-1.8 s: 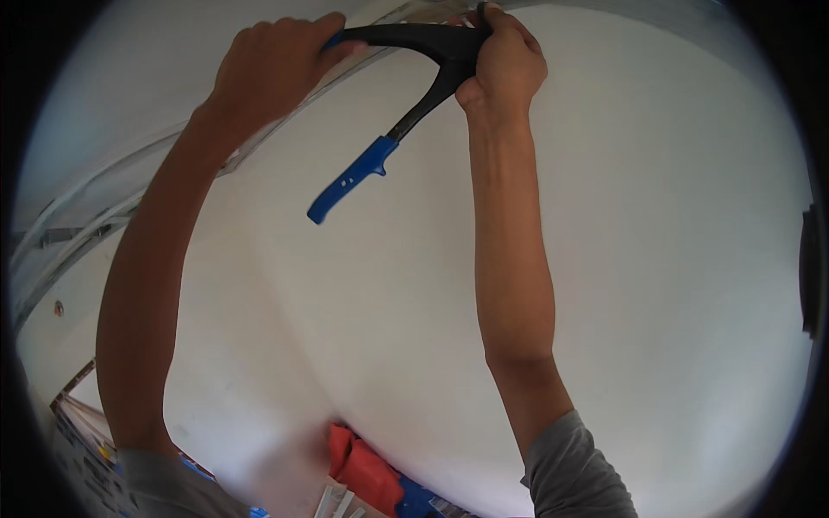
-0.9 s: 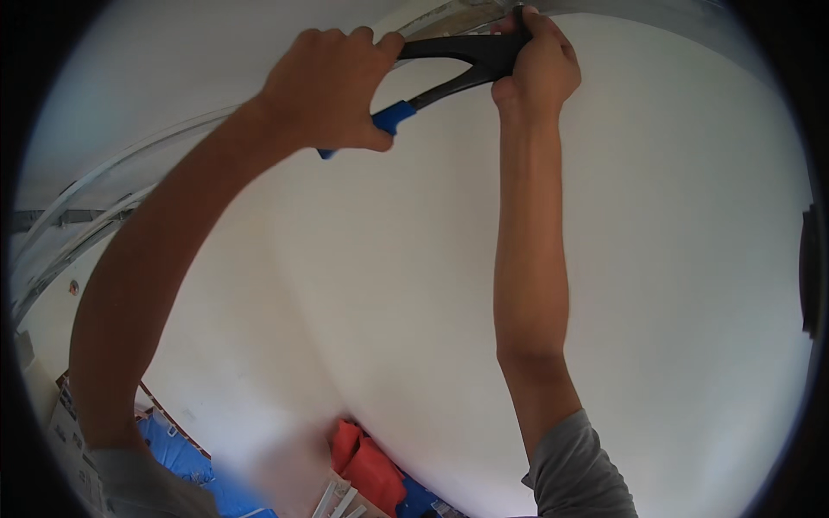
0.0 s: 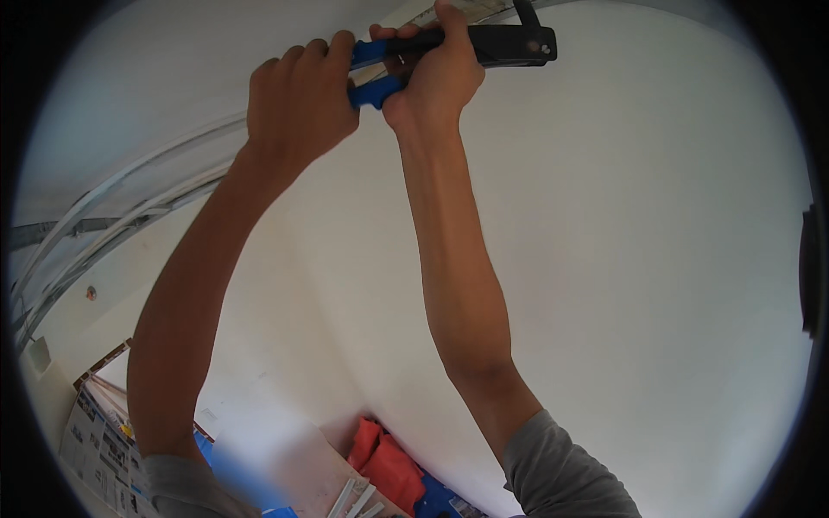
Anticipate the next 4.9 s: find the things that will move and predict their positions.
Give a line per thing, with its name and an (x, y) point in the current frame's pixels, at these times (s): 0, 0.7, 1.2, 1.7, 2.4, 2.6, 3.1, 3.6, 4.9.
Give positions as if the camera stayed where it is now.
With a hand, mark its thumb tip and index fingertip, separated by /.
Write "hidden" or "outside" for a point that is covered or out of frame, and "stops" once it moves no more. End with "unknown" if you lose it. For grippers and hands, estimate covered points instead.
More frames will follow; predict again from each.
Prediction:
black hand rivet gun with blue grips: (421, 49) (444, 45) (471, 45) (469, 40) (472, 36) (478, 34) (452, 46) (486, 43) (477, 24)
left hand: (334, 87)/(337, 56) (390, 50)/(336, 61) (410, 49)/(347, 56) (414, 47)/(350, 61) (419, 48)/(361, 48) (423, 112)/(388, 6) (376, 96)/(380, 46) (440, 69)/(397, 54) (407, 36)/(353, 39)
right hand: (435, 7)/(425, 19) (471, 12)/(427, 35) (470, 145)/(423, 138) (482, 93)/(443, 62) (478, 50)/(438, 19) (480, 47)/(439, 23) (469, 13)/(440, 26) (530, 43)/(460, 32) (544, 18)/(503, 18)

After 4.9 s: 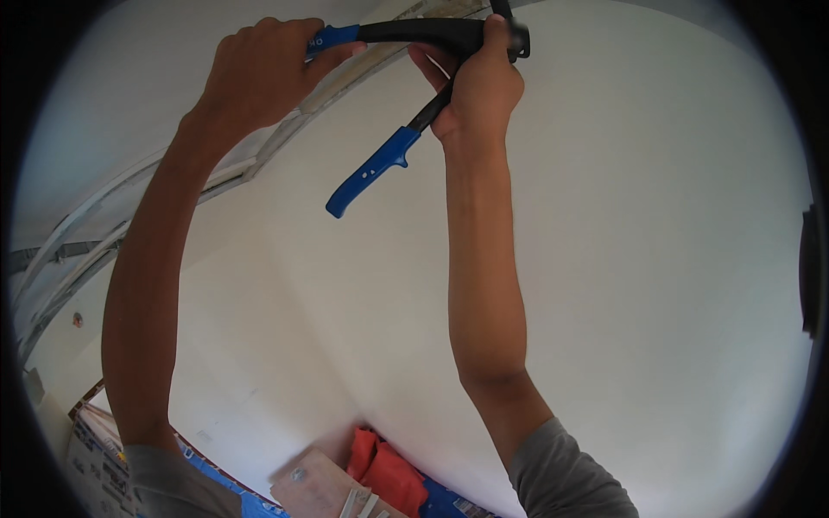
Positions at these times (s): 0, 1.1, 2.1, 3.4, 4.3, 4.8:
black hand rivet gun with blue grips: (427, 36) (437, 58) (504, 459) (442, 510) outside outside
left hand: (357, 55)/(305, 62) (372, 123)/(360, 76) (483, 476)/(482, 484) outside outside outside
right hand: (497, 23)/(456, 26) (483, 17)/(451, 29) (503, 462)/(501, 459) outside outside outside

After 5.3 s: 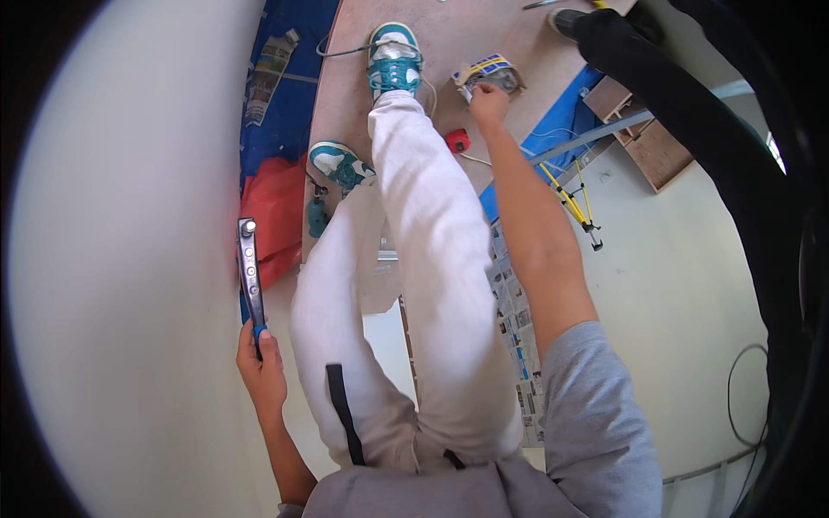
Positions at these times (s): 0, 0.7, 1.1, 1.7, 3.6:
black hand rivet gun with blue grips: (251, 282) (250, 281) (284, 357) outside hidden
left hand: (263, 328)/(265, 317) (264, 335)/(261, 321) (302, 407)/(288, 388) outside unknown
right hand: (472, 86)/(475, 86) (492, 100)/(496, 102) (495, 138)/(496, 125) unknown

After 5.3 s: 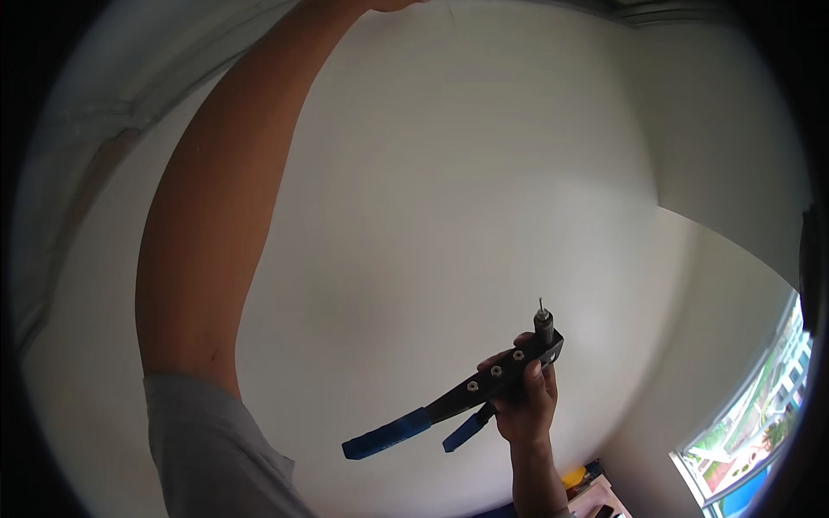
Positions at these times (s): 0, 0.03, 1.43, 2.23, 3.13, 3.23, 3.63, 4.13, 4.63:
black hand rivet gun with blue grips: (469, 394) (465, 392) (369, 225) (208, 66) (274, 12) (301, 14) (394, 24) (438, 10) (460, 14)
small silver blind rivet: (541, 306) (536, 302) outside hidden hidden hidden outside hidden outside
right hand: (535, 360)/(515, 336) (534, 357)/(512, 334) (550, 187)/(515, 100) outside outside outside outside outside outside

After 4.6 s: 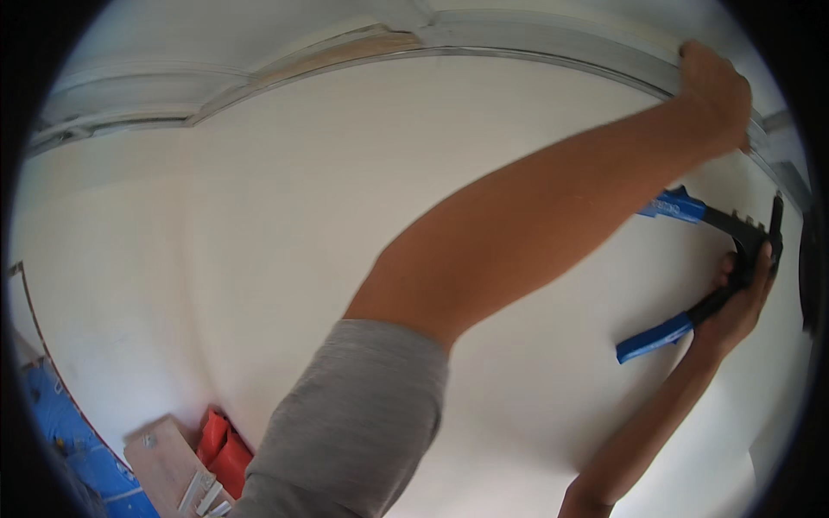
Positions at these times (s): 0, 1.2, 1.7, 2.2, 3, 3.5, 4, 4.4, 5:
black hand rivet gun with blue grips: (733, 233) (703, 211) (711, 218) (717, 217) (713, 215) (701, 188) (712, 193) (712, 184) (717, 186)
small silver blind rivet: (779, 193) hidden hidden hidden hidden hidden (760, 188) (749, 165) (742, 162)
left hand: (737, 145)/(719, 98) (741, 157)/(730, 115) (746, 182)/(735, 143) (745, 176)/(734, 137) (751, 192)/(749, 161) (735, 164)/(744, 133) (736, 164)/(749, 142) (751, 158)/(747, 131) (731, 139)/(715, 96)
right hand: (763, 246)/(750, 238) (744, 228)/(749, 227) (743, 240)/(751, 240) (749, 238)/(754, 237) (750, 229)/(745, 221) (735, 202)/(727, 196) (746, 201)/(739, 203) (734, 185)/(733, 190) (728, 183)/(726, 182)

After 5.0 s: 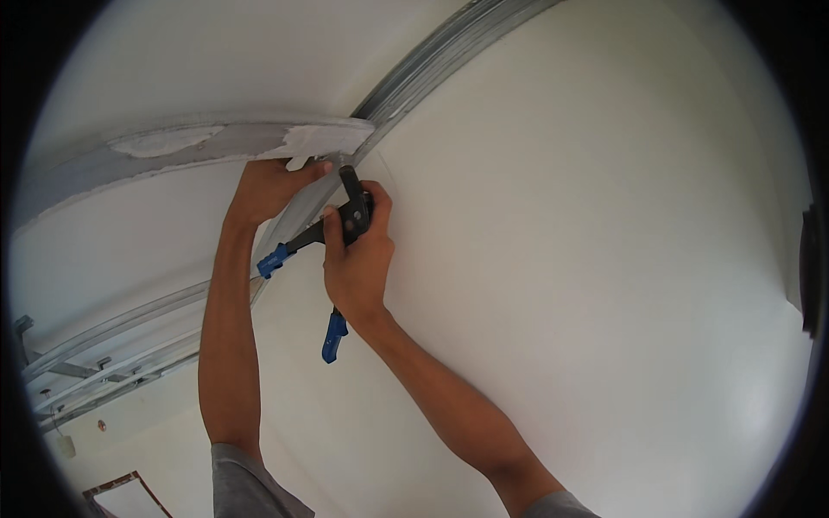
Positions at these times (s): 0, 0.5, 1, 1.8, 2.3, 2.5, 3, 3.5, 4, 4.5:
black hand rivet gun with blue grips: (320, 233) (325, 231) (332, 226) (327, 220) (333, 204) (346, 205) (385, 212) (402, 205) (423, 186) (438, 172)
small silver blind rivet: (343, 161) (349, 156) (352, 154) (353, 152) (367, 143) (376, 140) (412, 143) (426, 141) (450, 132) (470, 116)
left hand: (328, 162)/(313, 145) (338, 167)/(329, 151) (352, 165)/(338, 154) (354, 164)/(351, 138) (365, 166)/(363, 133) (371, 157)/(368, 120) (401, 163)/(390, 133) (370, 225)/(339, 219) (371, 184)/(344, 186) (371, 174)/(347, 173)
right hand: (334, 207)/(362, 186) (340, 199)/(366, 177) (344, 197)/(370, 178) (340, 191)/(369, 175) (353, 172)/(376, 169) (364, 174)/(389, 169) (395, 175)/(418, 171) (418, 173)/(432, 171) (483, 188)/(487, 184) (547, 204)/(563, 145)

